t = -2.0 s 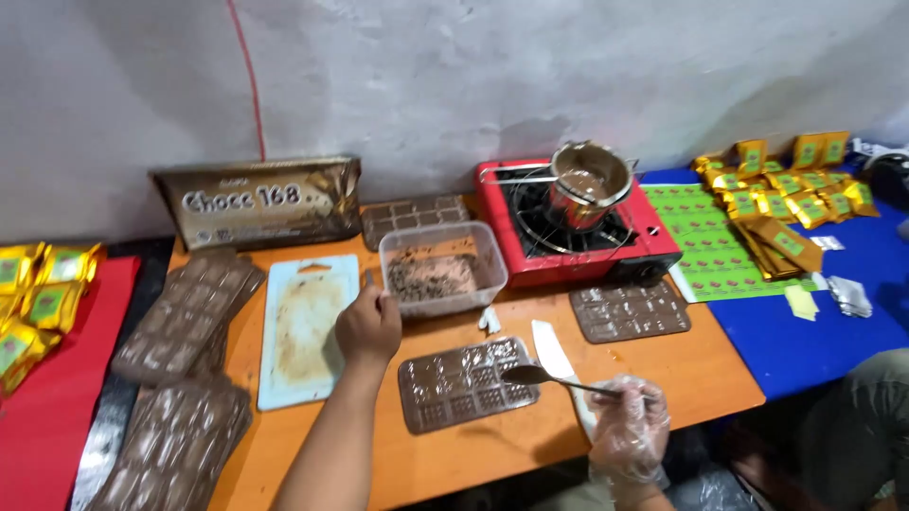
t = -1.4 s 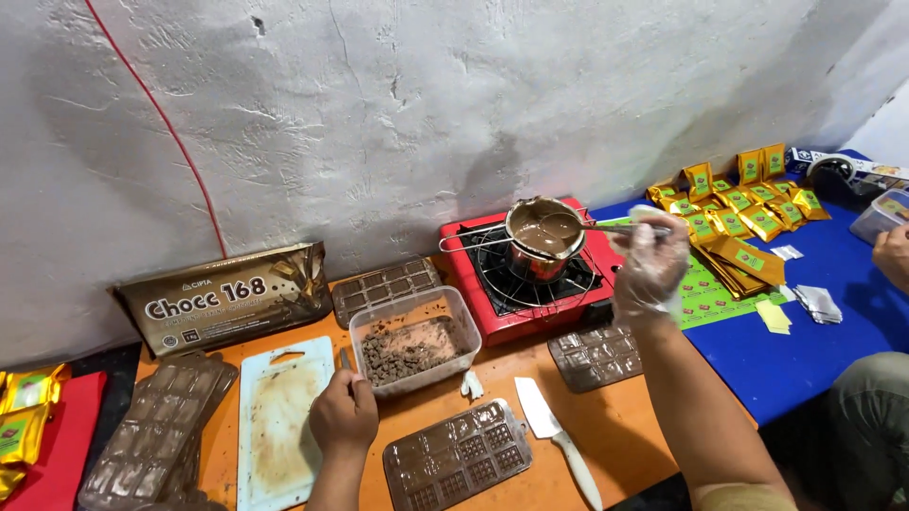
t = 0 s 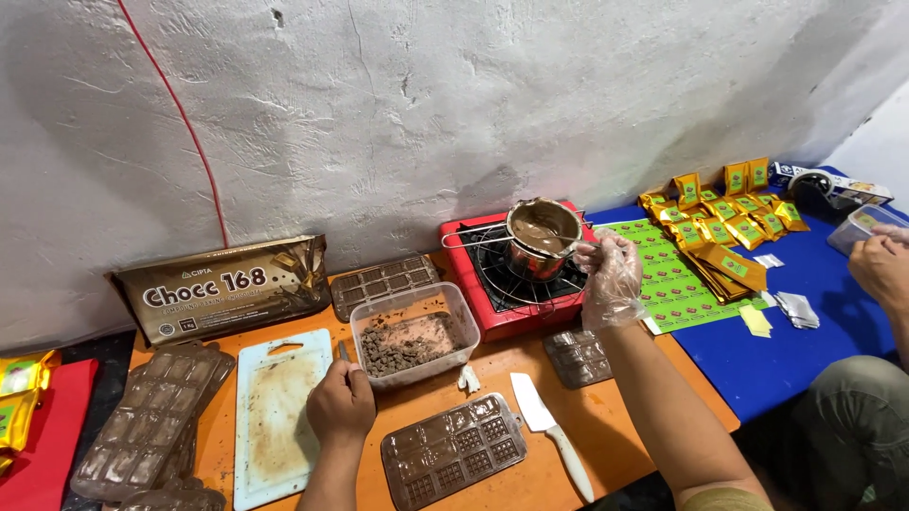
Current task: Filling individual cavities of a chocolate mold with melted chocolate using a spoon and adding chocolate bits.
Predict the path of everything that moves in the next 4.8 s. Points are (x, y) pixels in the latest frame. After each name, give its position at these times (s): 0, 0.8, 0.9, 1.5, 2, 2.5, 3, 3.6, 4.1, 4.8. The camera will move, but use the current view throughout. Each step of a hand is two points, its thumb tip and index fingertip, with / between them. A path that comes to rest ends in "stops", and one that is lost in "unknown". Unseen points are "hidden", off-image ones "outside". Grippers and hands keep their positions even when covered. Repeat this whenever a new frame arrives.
metal spoon: (571, 241) (560, 347) (541, 383) (495, 440) (490, 436) (498, 430) (497, 437) (495, 440) stops
right hand: (606, 238)/(604, 237) (625, 353)/(615, 351) (602, 386)/(593, 387) (538, 455)/(526, 455) (528, 460)/(524, 463) (536, 456)/(531, 456) (532, 461)/(520, 459) (529, 461)/(518, 463) stops

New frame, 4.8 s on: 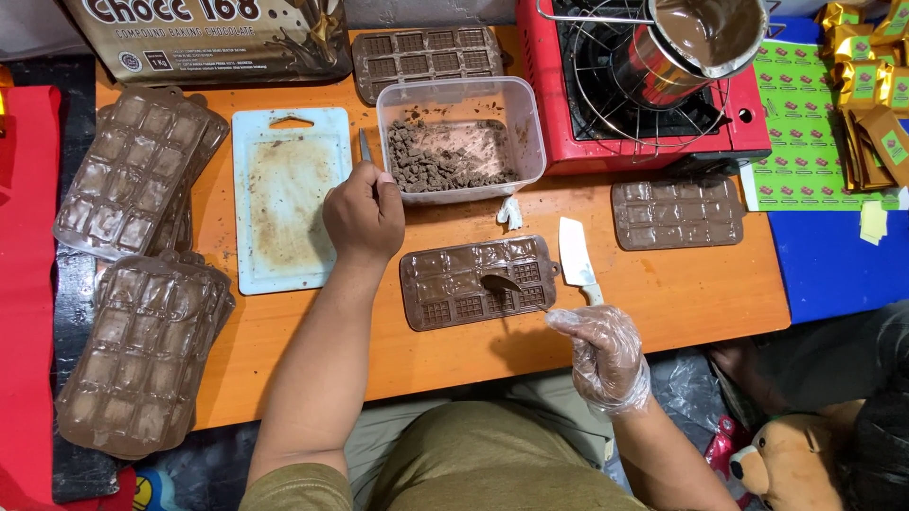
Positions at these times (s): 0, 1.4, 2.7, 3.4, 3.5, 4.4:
metal spoon: (533, 301) (552, 308) (792, 97) (750, 21) (747, 23) (783, 16)
left hand: (385, 180)/(386, 196) (388, 179)/(387, 195) (380, 164)/(381, 193) stops
right hand: (569, 336)/(562, 334) (579, 336)/(578, 331) (887, 97)/(873, 109) outside outside (844, 28)/(849, 29)

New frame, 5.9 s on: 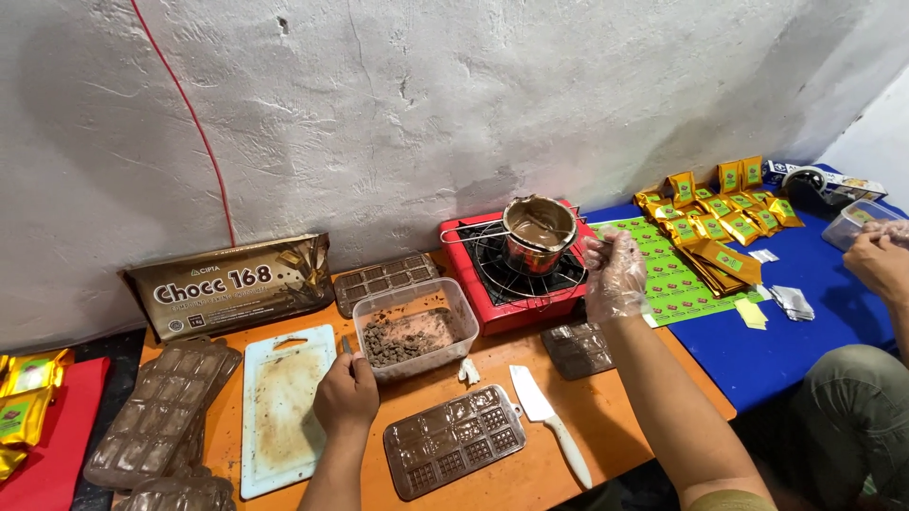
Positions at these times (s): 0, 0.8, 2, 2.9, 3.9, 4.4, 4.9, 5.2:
metal spoon: (568, 243) (564, 297) (498, 432) (512, 437) (503, 431) (498, 446) stops
right hand: (619, 233)/(609, 234) (611, 297)/(615, 303) (529, 451)/(522, 450) (548, 453)/(541, 454) (542, 458)/(532, 452) (526, 465)/(528, 464) (517, 466)/(517, 466) (526, 465)/(523, 463)

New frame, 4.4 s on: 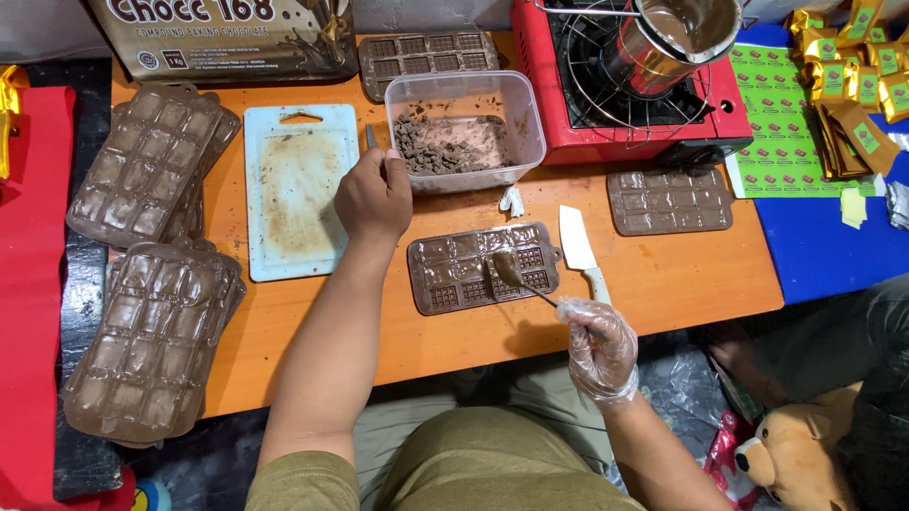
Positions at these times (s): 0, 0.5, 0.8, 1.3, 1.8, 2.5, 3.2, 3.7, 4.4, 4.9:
metal spoon: (535, 291) (528, 289) (532, 289) (546, 283) (545, 284) (527, 292) (523, 301) (537, 291) (549, 280) (555, 284)
right hand: (563, 317)/(566, 317) (554, 316)/(553, 316) (563, 317)/(560, 314) (584, 313)/(579, 310) (581, 313)/(578, 310) (565, 318)/(563, 315) (558, 329)/(562, 332) (569, 319)/(571, 322) (583, 305)/(576, 303) (586, 307)/(584, 303)

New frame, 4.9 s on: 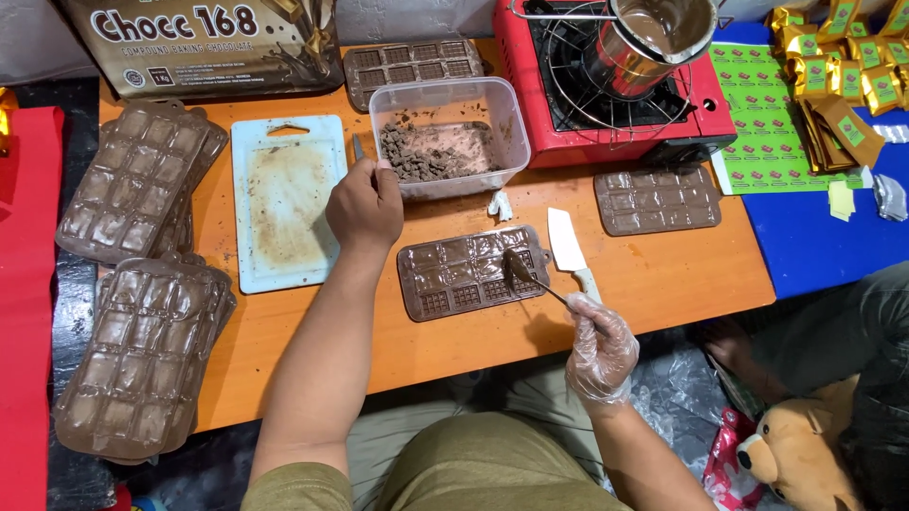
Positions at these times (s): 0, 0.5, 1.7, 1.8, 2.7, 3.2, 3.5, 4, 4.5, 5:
metal spoon: (545, 287) (550, 289) (550, 264) (551, 263) (553, 283) (550, 280) (552, 278) stops
right hand: (577, 309)/(574, 305) (585, 313)/(586, 310) (581, 270)/(581, 277) (584, 270)/(583, 280) (581, 309)/(582, 313) (576, 303)/(576, 308) (582, 304)/(582, 313) (587, 307)/(583, 310) (592, 305)/(592, 312) (586, 305)/(584, 308)

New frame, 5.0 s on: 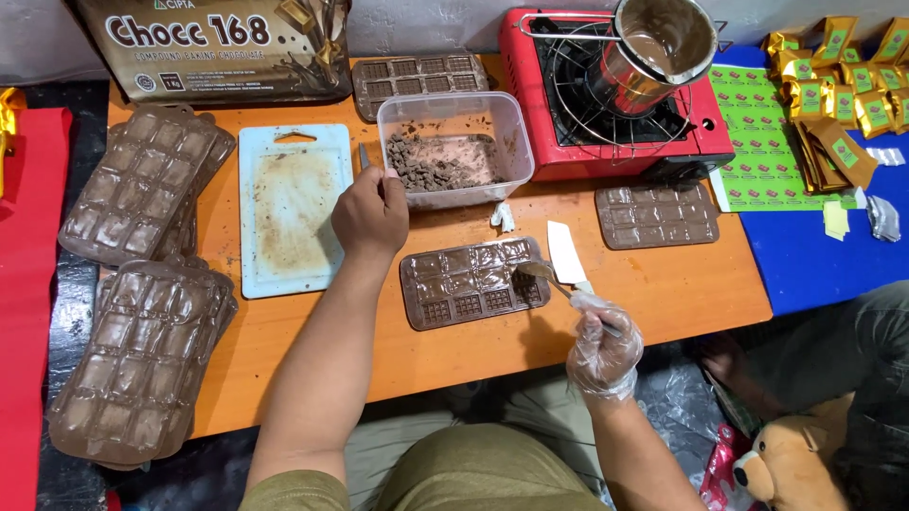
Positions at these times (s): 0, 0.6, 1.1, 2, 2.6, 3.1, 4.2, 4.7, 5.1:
metal spoon: (562, 288) (567, 289) (568, 292) (569, 290) (567, 292) (566, 298) (744, 30) (692, 40) (707, 44)
left hand: (391, 174)/(388, 204) (390, 174)/(387, 203) (390, 174)/(388, 203) (389, 175)/(388, 203) (390, 174)/(388, 203) (390, 174)/(388, 204) (372, 170)/(381, 202) stops
right hand: (590, 314)/(587, 318) (596, 317)/(591, 319) (599, 320)/(599, 324) (597, 320)/(591, 320) (590, 318)/(585, 320) (591, 319)/(590, 326) (786, 30)/(771, 25) (726, 31)/(708, 24) (725, 34)/(707, 36)

